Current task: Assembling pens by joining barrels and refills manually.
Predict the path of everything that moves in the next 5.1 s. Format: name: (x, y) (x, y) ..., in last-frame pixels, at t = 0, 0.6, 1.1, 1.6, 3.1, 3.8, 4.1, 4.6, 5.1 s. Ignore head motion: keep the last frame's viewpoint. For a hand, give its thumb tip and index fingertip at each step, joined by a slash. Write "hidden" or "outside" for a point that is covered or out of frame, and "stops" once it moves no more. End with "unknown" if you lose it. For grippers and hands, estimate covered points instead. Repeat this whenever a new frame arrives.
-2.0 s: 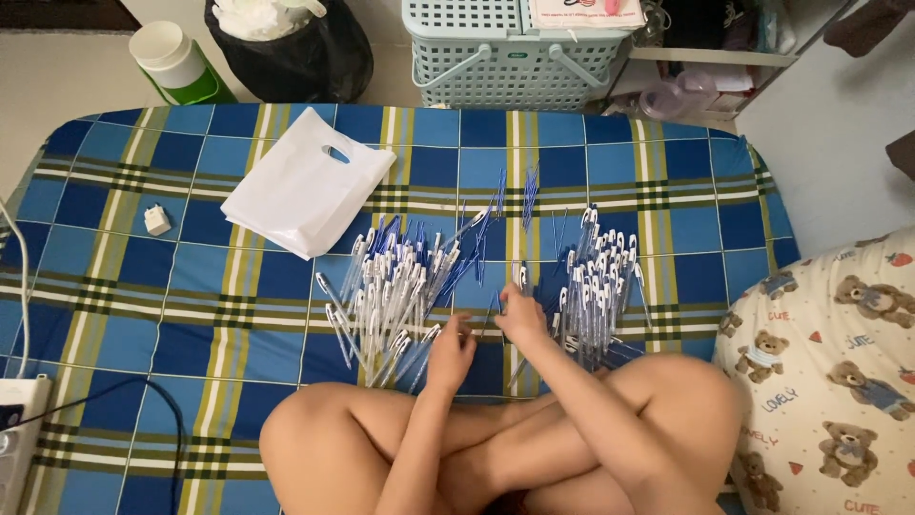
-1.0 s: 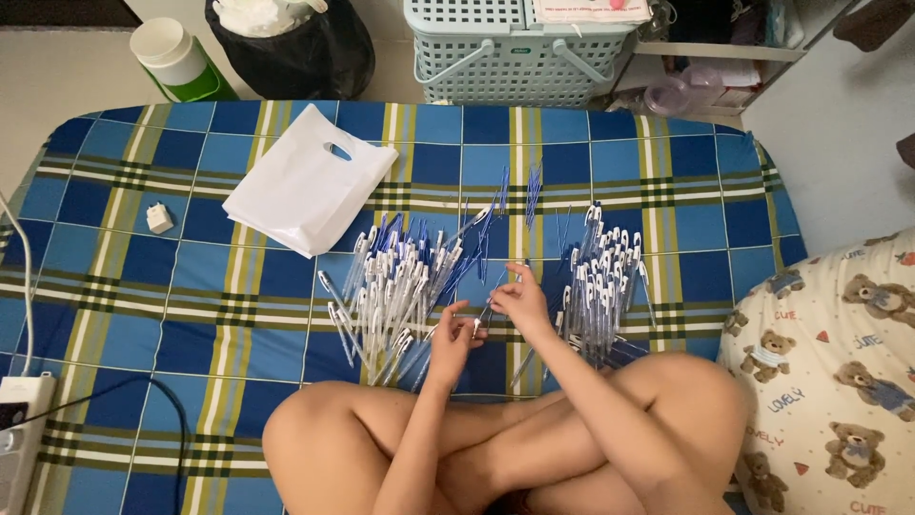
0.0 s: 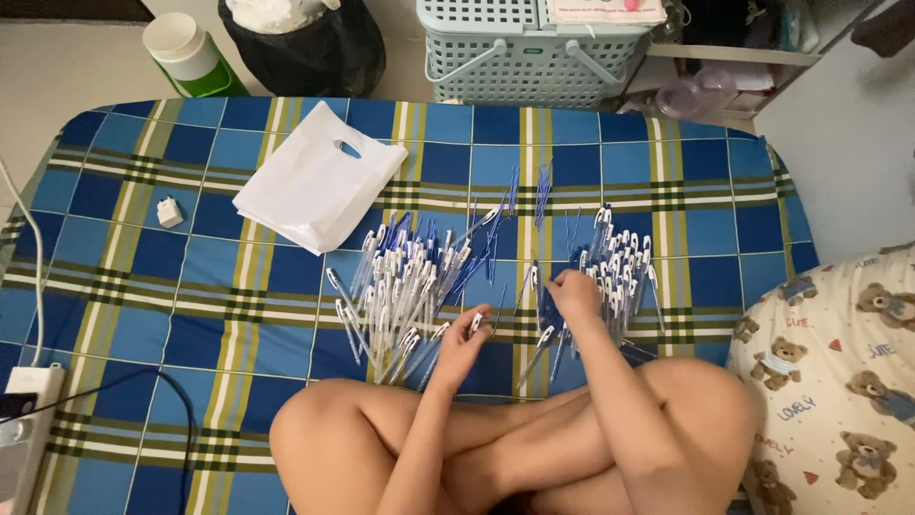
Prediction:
clear pen barrel with white clip: (470, 330) (436, 305) (453, 301) hidden (448, 311) (457, 310) stops
left hand: (492, 326)/(490, 304) (409, 272)/(415, 246) (465, 303)/(463, 283) (458, 313)/(462, 314) (459, 309)/(453, 308) (467, 309)/(465, 307) (471, 311)/(469, 301) stops
right hand: (542, 284)/(551, 287) (536, 275)/(543, 274) (517, 262)/(511, 269) (487, 289)/(483, 295) (493, 300)/(495, 290) (507, 279)/(508, 276) (506, 281)/(507, 277) (506, 277)/(508, 273) (494, 287)/(497, 282)

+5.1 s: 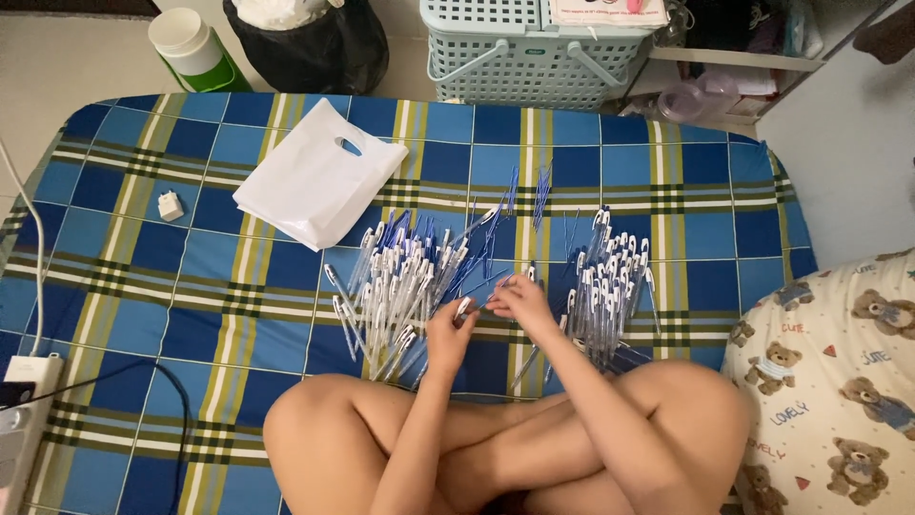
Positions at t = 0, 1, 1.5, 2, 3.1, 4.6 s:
clear pen barrel with white clip: (459, 313) (475, 314) (473, 314) (474, 316) (484, 329) hidden
clear pen barrel with white clip: hidden hidden hidden hidden (430, 358) (442, 335)
small blue pen tip: hidden hidden (545, 288) (535, 270) (497, 315) hidden
left hand: (477, 310)/(474, 298) (485, 311)/(487, 297) (475, 311)/(478, 309) (483, 316)/(483, 305) (496, 327)/(497, 316) (462, 340)/(459, 324)
right hand: (494, 287)/(497, 283) (489, 295)/(486, 284) (547, 294)/(549, 287) (531, 285)/(537, 265) (492, 310)/(506, 329) (505, 291)/(498, 279)

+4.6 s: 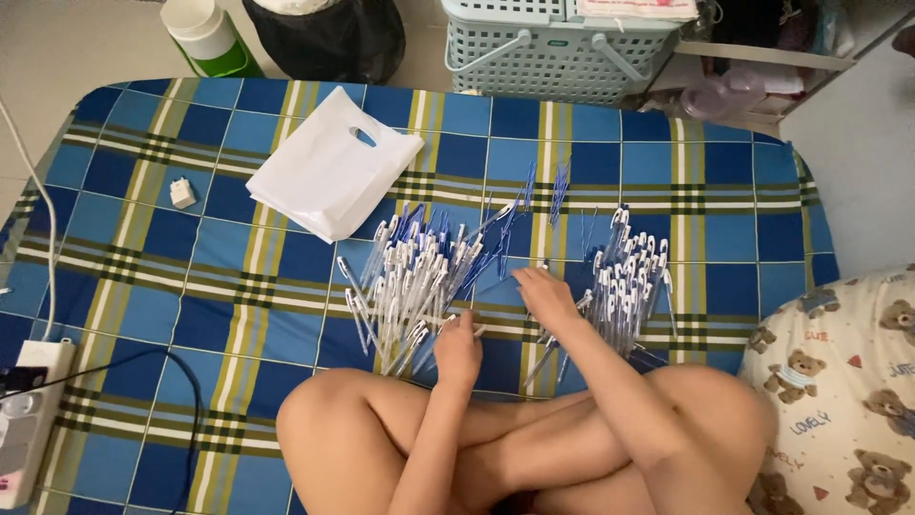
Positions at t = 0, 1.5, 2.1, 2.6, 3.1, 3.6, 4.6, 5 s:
clear pen barrel with white clip: (455, 329) (477, 321) (487, 322) (485, 321) (489, 317) (489, 317) (490, 319) (570, 264)
small blue pen tip: hidden (591, 256) (586, 257) (577, 265) (532, 276) (503, 300) (498, 312) hidden
left hand: (474, 334)/(471, 319) (479, 318)/(479, 312) (496, 319)/(496, 310) (494, 318)/(495, 309) (493, 316)/(498, 305) (492, 317)/(494, 309) (494, 321)/(490, 299) (469, 323)/(461, 317)
right hand: (519, 286)/(512, 274) (497, 309)/(488, 309) (575, 269)/(588, 263) (568, 271)/(577, 271) (526, 286)/(521, 283) (505, 294)/(506, 281) (491, 306)/(498, 322) (580, 244)/(578, 236)

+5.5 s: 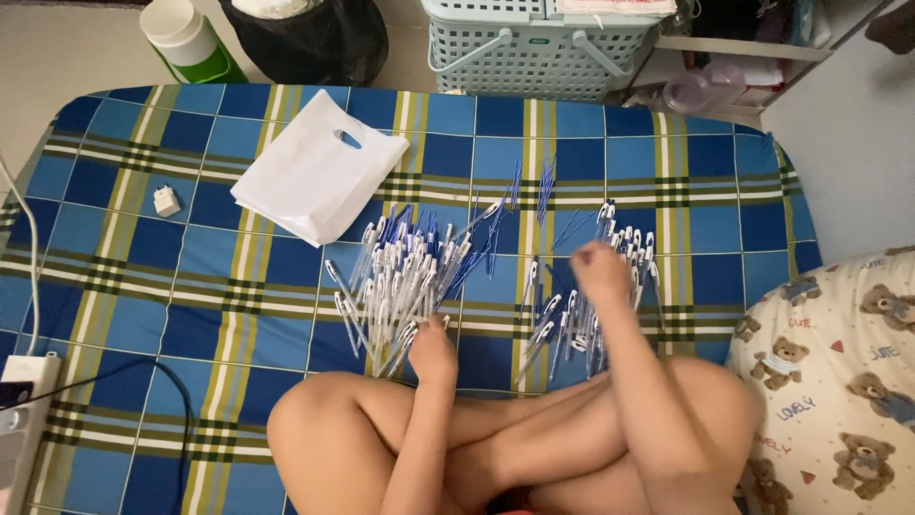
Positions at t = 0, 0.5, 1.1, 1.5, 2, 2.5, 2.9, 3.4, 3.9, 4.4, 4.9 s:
clear pen barrel with white clip: (439, 325) (466, 320) (464, 316) (473, 312) (473, 317) (452, 323) (454, 322) (477, 322) stops
thin blue pen refill: hidden hidden (518, 241) (493, 302) (488, 308) (489, 306) (487, 305) (495, 306) (495, 310) hidden hidden
left hand: (439, 334)/(437, 330) (467, 323)/(462, 319) (472, 324)/(465, 318) (491, 317)/(489, 307) (494, 320)/(493, 321) (470, 307)/(473, 305) (471, 309)/(474, 306) (490, 314)/(488, 304) (496, 318)/(495, 307) (490, 315)/(486, 306) (489, 318)/(489, 316)
right hand: (569, 261)/(573, 259) (519, 301)/(529, 308) (527, 256)/(528, 255) (502, 311)/(497, 301) (495, 328)/(492, 306) (515, 290)/(517, 292) (508, 290)/(510, 292) (510, 286)/(515, 293) (497, 297)/(521, 273) (512, 284)/(511, 286) (534, 273)/(536, 255)

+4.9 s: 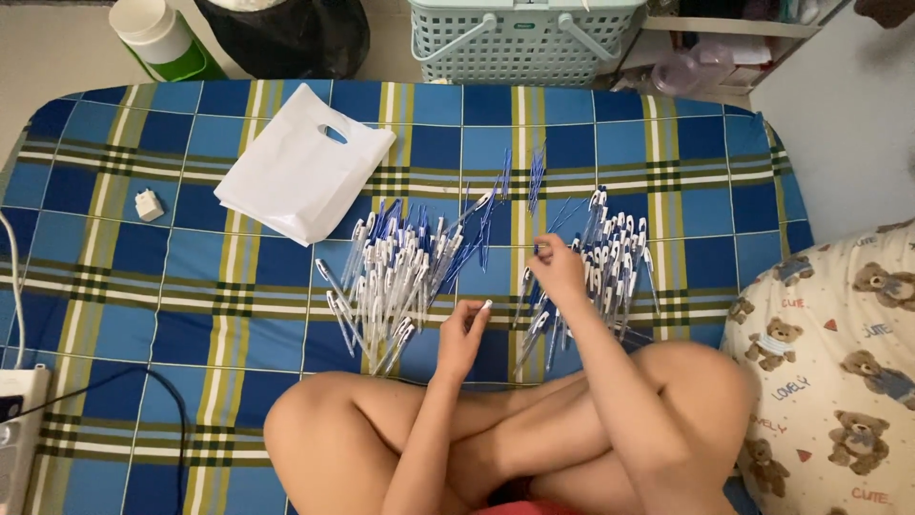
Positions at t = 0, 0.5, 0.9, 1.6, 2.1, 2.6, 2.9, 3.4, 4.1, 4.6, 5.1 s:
clear pen barrel with white clip: (480, 312) (487, 310) (490, 312) (491, 309) (490, 315) (581, 256) hidden hidden hidden hidden hidden
small blue pen tip: (539, 249) (504, 297) (501, 305) (505, 299) (498, 308) hidden hidden hidden hidden hidden hidden
small bunch of assembled pens: hidden hidden hidden hidden hidden (534, 309) (534, 309) (527, 293) (464, 294) (466, 297) (541, 307)
left hand: (486, 309)/(486, 307) (490, 311)/(491, 307) (494, 313)/(494, 307) (494, 311)/(494, 306) (499, 315)/(496, 309) (520, 331)/(498, 299) (533, 343)/(511, 299) (516, 310)/(509, 290) (469, 321)/(461, 305) (468, 323)/(463, 311) (552, 321)/(529, 320)
right hand: (529, 263)/(531, 244) (514, 290)/(509, 286) (498, 295)/(508, 311) (508, 297)/(508, 301) (491, 301)/(501, 316) (567, 245)/(570, 230) (603, 253)/(621, 235) (558, 293)/(557, 294) (531, 278)/(511, 269) (561, 314)/(562, 314) (574, 312)/(574, 307)

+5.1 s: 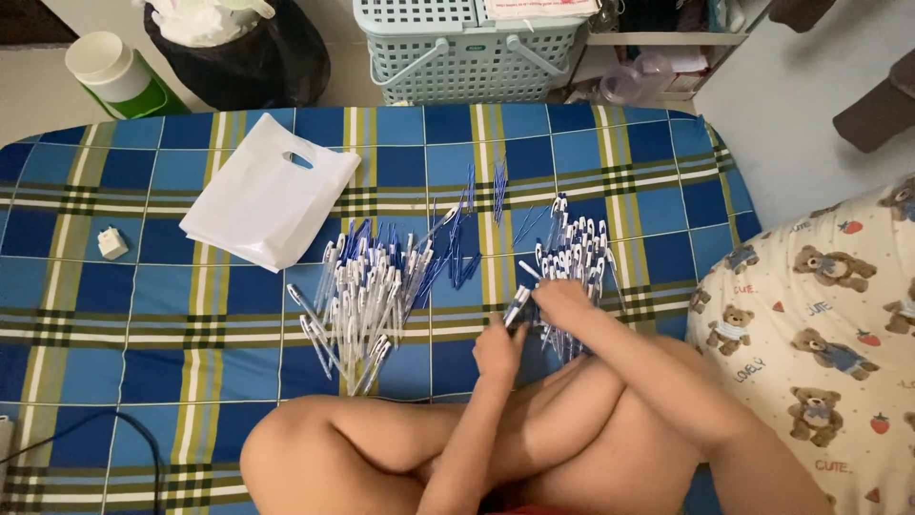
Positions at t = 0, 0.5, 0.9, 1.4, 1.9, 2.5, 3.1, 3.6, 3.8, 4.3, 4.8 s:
small bunch of assembled pens: (513, 310) (512, 302) (454, 276) (507, 324) (519, 293) (537, 273) hidden hidden hidden hidden hidden
small bunch of blue refills: (529, 225) (529, 225) (529, 225) (529, 225) (529, 225) (529, 225) (529, 225) (533, 209) (513, 218) (481, 241) (481, 241)
left hand: (526, 324)/(504, 325) (511, 315)/(498, 317) (459, 289)/(445, 294) (520, 343)/(496, 335) (517, 308)/(508, 307) (539, 291)/(522, 279) (576, 293)/(552, 273) (580, 307)/(551, 276) (584, 306)/(552, 278) (582, 301)/(558, 277) (565, 307)/(553, 298)
right hand: (546, 314)/(547, 309) (529, 310)/(539, 311) (484, 284)/(479, 276) (541, 281)/(544, 272) (540, 371)/(546, 362) (562, 345)/(574, 343) (571, 244)/(567, 246) (529, 235)/(545, 237) (524, 236)/(532, 239) (524, 209)/(528, 198) (504, 247)/(499, 236)

